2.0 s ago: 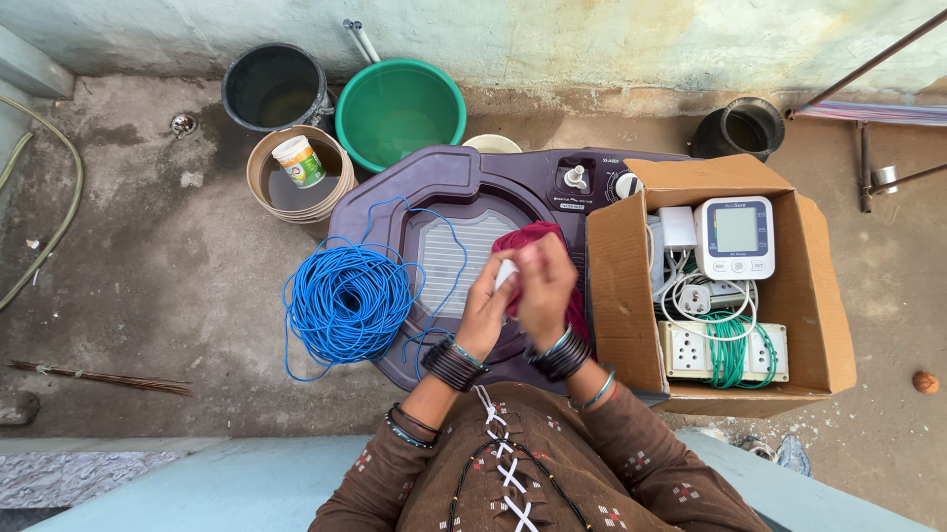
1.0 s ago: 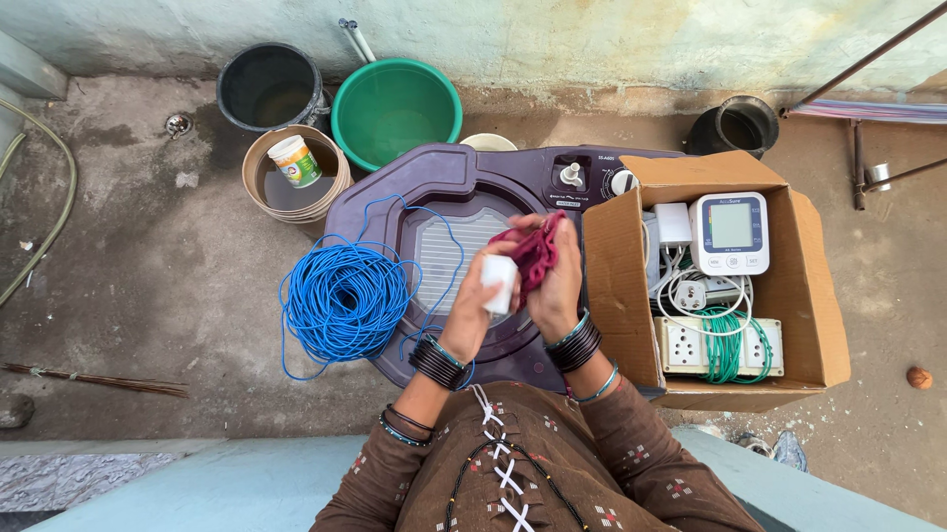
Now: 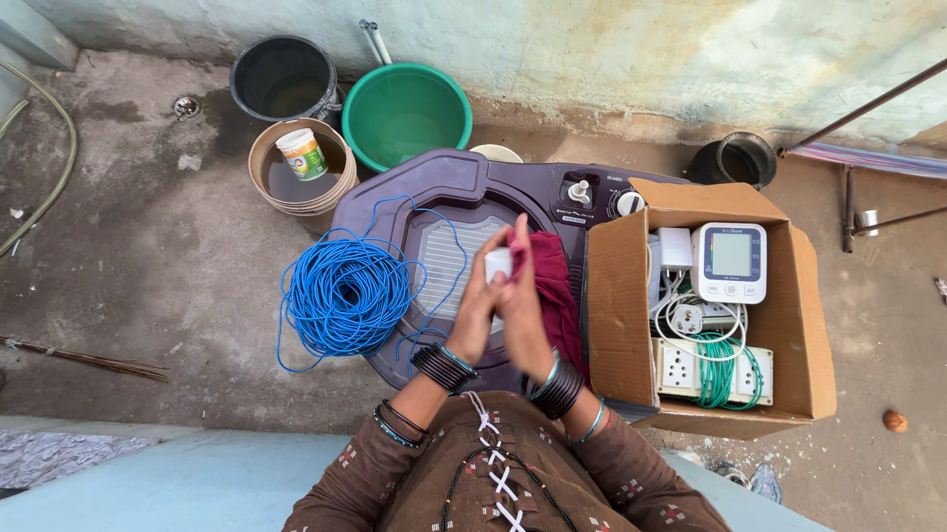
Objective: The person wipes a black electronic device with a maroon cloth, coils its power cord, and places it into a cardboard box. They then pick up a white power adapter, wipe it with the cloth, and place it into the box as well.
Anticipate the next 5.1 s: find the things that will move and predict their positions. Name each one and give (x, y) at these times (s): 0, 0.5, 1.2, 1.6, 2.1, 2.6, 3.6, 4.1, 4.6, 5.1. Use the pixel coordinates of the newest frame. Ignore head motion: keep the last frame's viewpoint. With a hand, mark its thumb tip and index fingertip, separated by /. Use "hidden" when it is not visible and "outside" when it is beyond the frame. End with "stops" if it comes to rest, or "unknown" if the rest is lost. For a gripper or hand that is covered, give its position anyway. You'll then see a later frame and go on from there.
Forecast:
white power adapter: (499, 265) (514, 276) (507, 272) (520, 267) (528, 259) (537, 263) (542, 274) (545, 273) (550, 284) (506, 256)
maroon cloth: (549, 281) (548, 271) (549, 283) (547, 270) (542, 273) (544, 274) (533, 255) (525, 258) (519, 259) (537, 269)
left hand: (499, 271)/(502, 233) (511, 275)/(509, 231) (498, 267)/(511, 229) (525, 279)/(509, 254) (532, 279)/(519, 251) (533, 270)/(527, 237) (548, 293)/(532, 233) (552, 295)/(542, 232) (556, 308)/(555, 246) (489, 253)/(515, 238)
right hand: (512, 284)/(525, 224) (536, 267)/(533, 225) (526, 274)/(516, 246) (543, 265)/(522, 238) (573, 282)/(544, 258) (570, 274)/(551, 243) (587, 290)/(556, 231) (602, 291)/(566, 226) (588, 257)/(544, 233) (538, 285)/(544, 251)

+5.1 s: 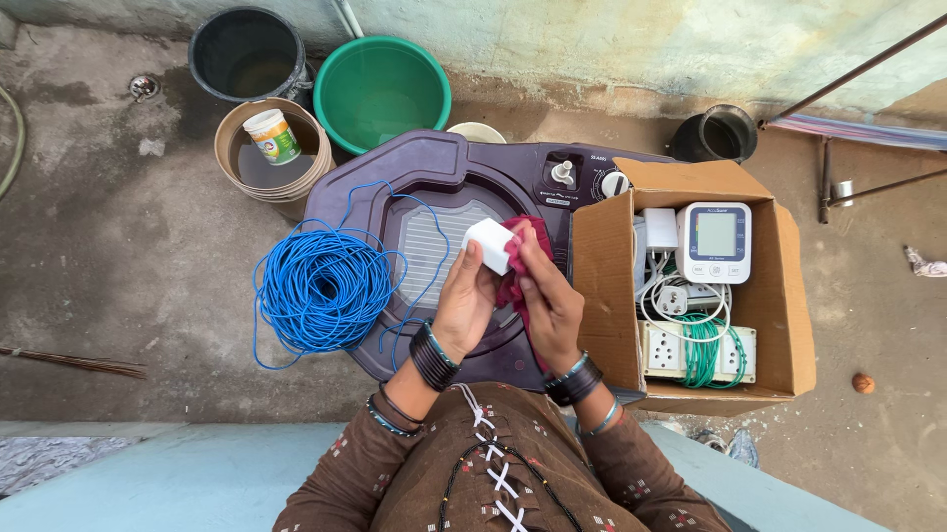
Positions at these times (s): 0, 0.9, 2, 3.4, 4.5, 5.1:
white power adapter: (490, 245) (498, 245) (426, 267) (412, 318) (393, 336) (369, 329)
maroon cloth: (522, 259) (525, 283) (490, 256) (494, 304) (476, 301) (458, 310)
left hand: (472, 243)/(499, 226) (478, 242)/(507, 225) (410, 265)/(436, 247) (413, 342)/(393, 292) (399, 360)/(371, 310) (353, 347)/(365, 311)
right hand: (524, 275)/(529, 240) (534, 268)/(533, 257) (467, 289)/(468, 277) (449, 322)/(447, 309) (435, 328)/(432, 316) (439, 330)/(440, 316)

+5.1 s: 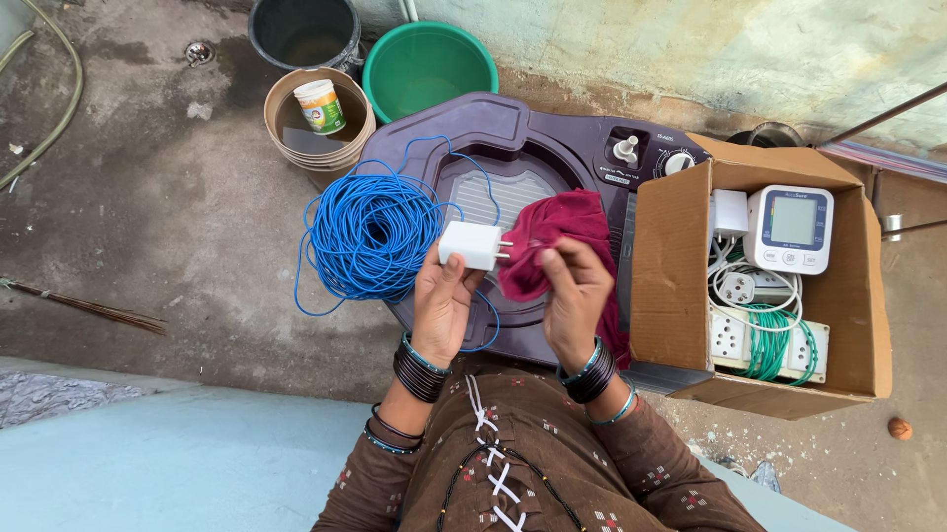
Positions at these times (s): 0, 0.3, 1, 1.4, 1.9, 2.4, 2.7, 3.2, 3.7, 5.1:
white power adapter: (471, 245) (476, 252) (476, 248) (481, 254) (482, 254) (494, 263) (490, 262) (492, 263) (489, 260) (490, 277)
left hand: (458, 257)/(464, 232) (461, 259)/(473, 239) (455, 259)/(475, 242) (458, 263)/(483, 248) (460, 263)/(485, 248) (465, 265)/(489, 246) (466, 262)/(490, 247) (471, 263)/(490, 250) (470, 263)/(485, 244) (484, 275)/(502, 244)
right hand: (540, 255)/(541, 242) (517, 261)/(518, 249) (507, 273)/(510, 263) (515, 271)/(516, 257) (512, 279)/(514, 265) (533, 257)/(534, 245) (534, 264)/(529, 252) (527, 270)/(525, 257) (537, 261)/(533, 248) (496, 308)/(505, 273)

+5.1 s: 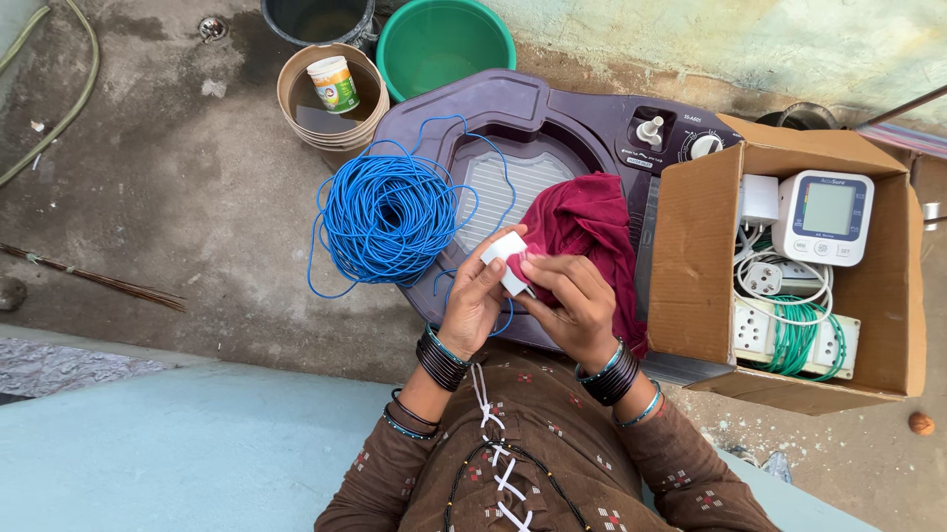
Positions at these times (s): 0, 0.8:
left hand: (499, 259)/(519, 228) (522, 277)/(507, 228)

